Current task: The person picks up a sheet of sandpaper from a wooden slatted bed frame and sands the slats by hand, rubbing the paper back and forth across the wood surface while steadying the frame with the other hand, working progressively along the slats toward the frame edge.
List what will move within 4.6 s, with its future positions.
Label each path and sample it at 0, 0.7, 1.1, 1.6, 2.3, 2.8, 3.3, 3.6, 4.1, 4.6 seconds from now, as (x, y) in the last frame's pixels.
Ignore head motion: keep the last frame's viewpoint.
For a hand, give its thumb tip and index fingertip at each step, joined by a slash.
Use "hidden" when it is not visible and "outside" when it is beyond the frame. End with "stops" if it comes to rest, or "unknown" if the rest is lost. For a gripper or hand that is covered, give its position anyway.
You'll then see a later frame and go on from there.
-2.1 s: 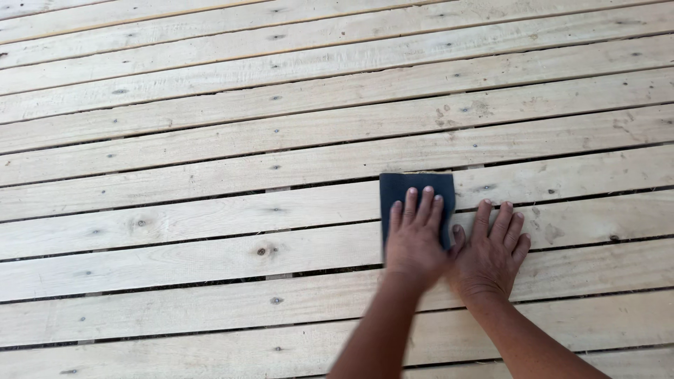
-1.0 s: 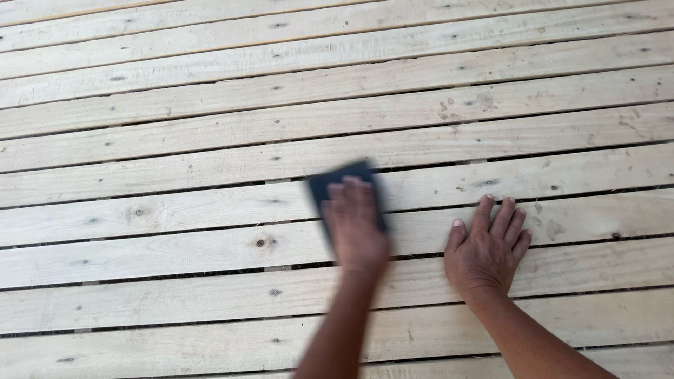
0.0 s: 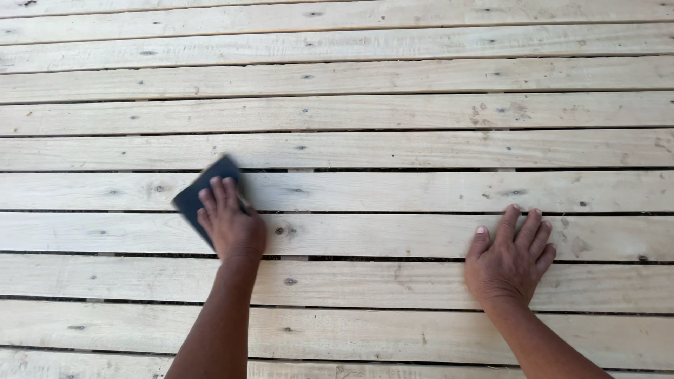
dark sandpaper sheet: (216, 204) (214, 205) (246, 211) (197, 214) (265, 203) (183, 205) (224, 220) (464, 234) (369, 228) (253, 248)
left hand: (258, 203)/(236, 172) (254, 211)/(234, 175) (262, 223)/(272, 183) (225, 231)/(208, 195) (298, 230)/(274, 180) (214, 209)/(198, 177) (274, 226)/(254, 185) (474, 255)/(474, 206) (386, 253)/(383, 201) (294, 256)/(280, 213)
right hand: (481, 229)/(518, 206) (480, 225)/(518, 199) (373, 222)/(409, 196) (375, 222)/(415, 195) (372, 222)/(412, 197) (367, 224)/(404, 197) (517, 238)/(546, 211) (520, 242)/(547, 215) (517, 239)/(545, 211) (513, 233)/(541, 207)

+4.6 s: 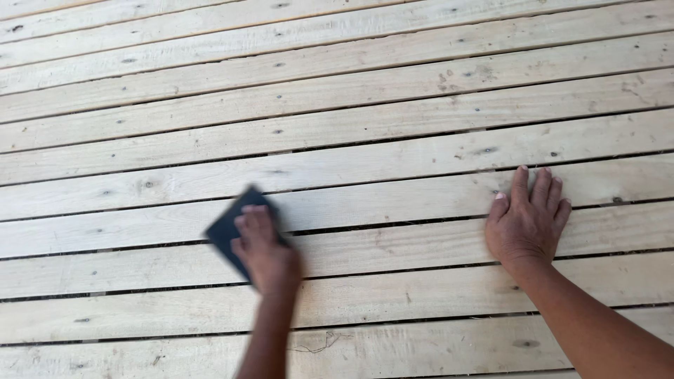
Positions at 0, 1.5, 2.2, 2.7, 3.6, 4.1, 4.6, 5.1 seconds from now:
dark sandpaper sheet: (249, 236) (383, 241) (298, 237) (361, 228) (351, 246) (301, 238) (406, 251) (390, 254)
left hand: (290, 241)/(271, 200) (382, 268)/(403, 223) (327, 251)/(330, 208) (384, 259)/(382, 208) (375, 264)/(374, 217) (312, 255)/(327, 209) (407, 278)/(418, 231) (396, 275)/(396, 226)
right hand: (499, 196)/(525, 167) (461, 249)/(483, 219) (462, 248)/(484, 220) (459, 251)/(480, 223) (456, 251)/(478, 222) (458, 250)/(479, 221) (460, 248)/(482, 219) (463, 246)/(485, 218)

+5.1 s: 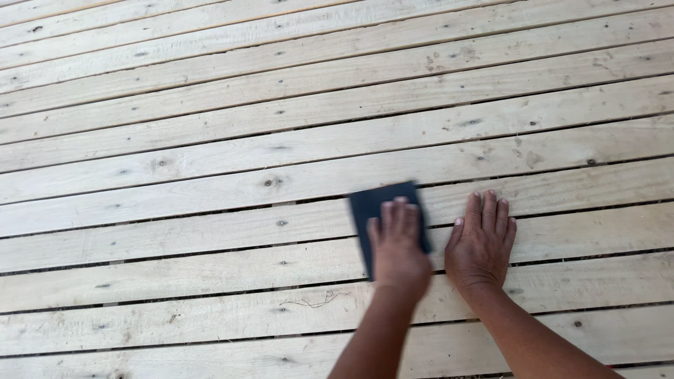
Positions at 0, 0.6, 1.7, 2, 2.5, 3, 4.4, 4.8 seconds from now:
dark sandpaper sheet: (390, 228) (262, 241) (267, 239) (309, 219) (271, 208) (282, 214) (511, 152) (372, 155)
left hand: (396, 248)/(394, 202) (284, 253)/(270, 213) (291, 247)/(279, 206) (340, 235)/(327, 189) (310, 212)/(292, 177) (324, 213)/(302, 180) (519, 181)/(512, 132) (405, 162)/(383, 127)
right hand: (459, 220)/(479, 192) (460, 221)/(479, 194) (458, 219)/(477, 192) (458, 220)/(476, 193) (450, 221)/(473, 195) (427, 225)/(419, 192) (558, 190)/(587, 160) (562, 194)/(592, 162)

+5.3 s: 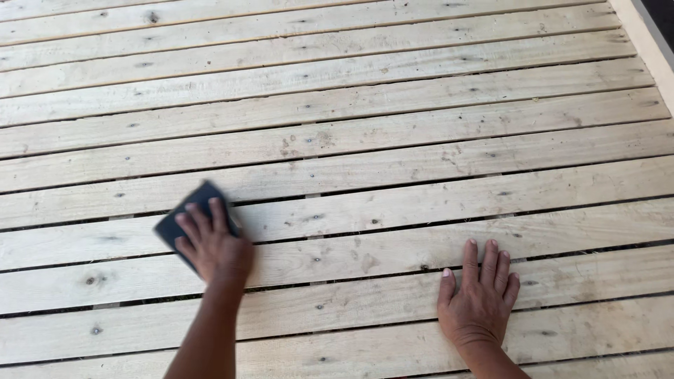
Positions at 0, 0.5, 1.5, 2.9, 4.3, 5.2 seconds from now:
dark sandpaper sheet: (201, 228) (309, 229) (272, 244) (417, 230) (289, 236) (340, 221)
left hand: (247, 223)/(224, 195) (322, 246)/(331, 200) (296, 253)/(284, 213) (428, 258)/(423, 211) (315, 251)/(307, 208) (364, 250)/(362, 204)

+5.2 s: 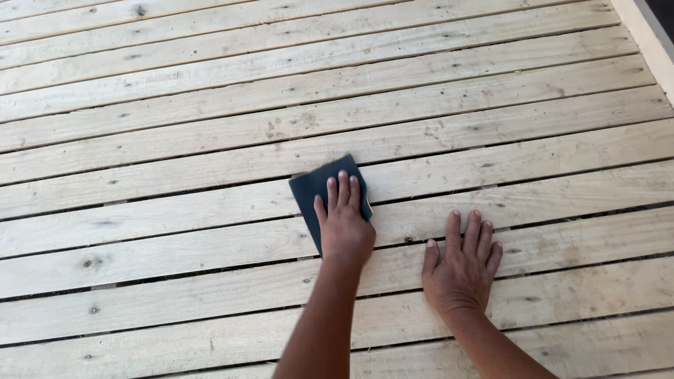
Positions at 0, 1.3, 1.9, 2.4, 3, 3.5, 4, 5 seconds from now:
dark sandpaper sheet: (332, 203) (326, 228) (366, 207) (327, 238) (452, 193) (434, 189) (369, 188) (360, 201)
left hand: (356, 231)/(353, 187) (348, 247)/(352, 202) (396, 238)/(380, 191) (347, 256)/(336, 208) (470, 215)/(464, 171) (454, 211)/(444, 165) (394, 194)/(380, 149) (394, 202)/(382, 165)
right hand: (430, 244)/(458, 213) (432, 240)/(460, 209) (435, 238)/(462, 206) (419, 241)/(432, 203) (529, 211)/(553, 181) (523, 217)/(548, 186) (525, 220)/(548, 189) (595, 204)/(609, 170)

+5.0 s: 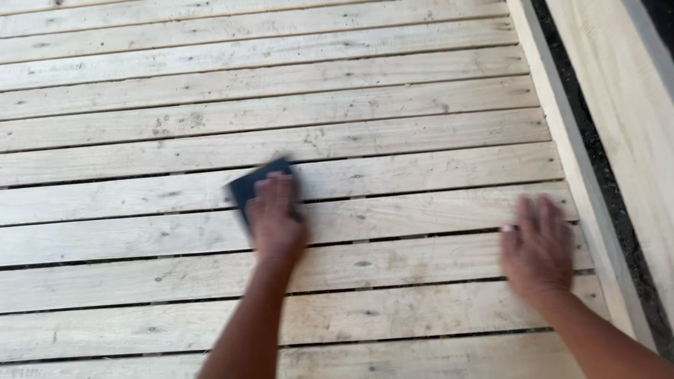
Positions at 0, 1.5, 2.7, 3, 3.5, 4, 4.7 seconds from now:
dark sandpaper sheet: (268, 204) (481, 177) (473, 202) (292, 214) (351, 211) (405, 206) (433, 195)
left hand: (303, 208)/(294, 170) (500, 203)/(497, 156) (503, 230)/(486, 186) (331, 213)/(322, 182) (371, 231)/(382, 192) (407, 222)/(433, 181) (455, 228)/(465, 180)
right hand: (493, 224)/(510, 191) (490, 243)/(523, 208) (487, 243)/(526, 202) (495, 240)/(524, 207) (497, 237)/(525, 204) (499, 233)/(526, 200) (521, 240)/(538, 207)

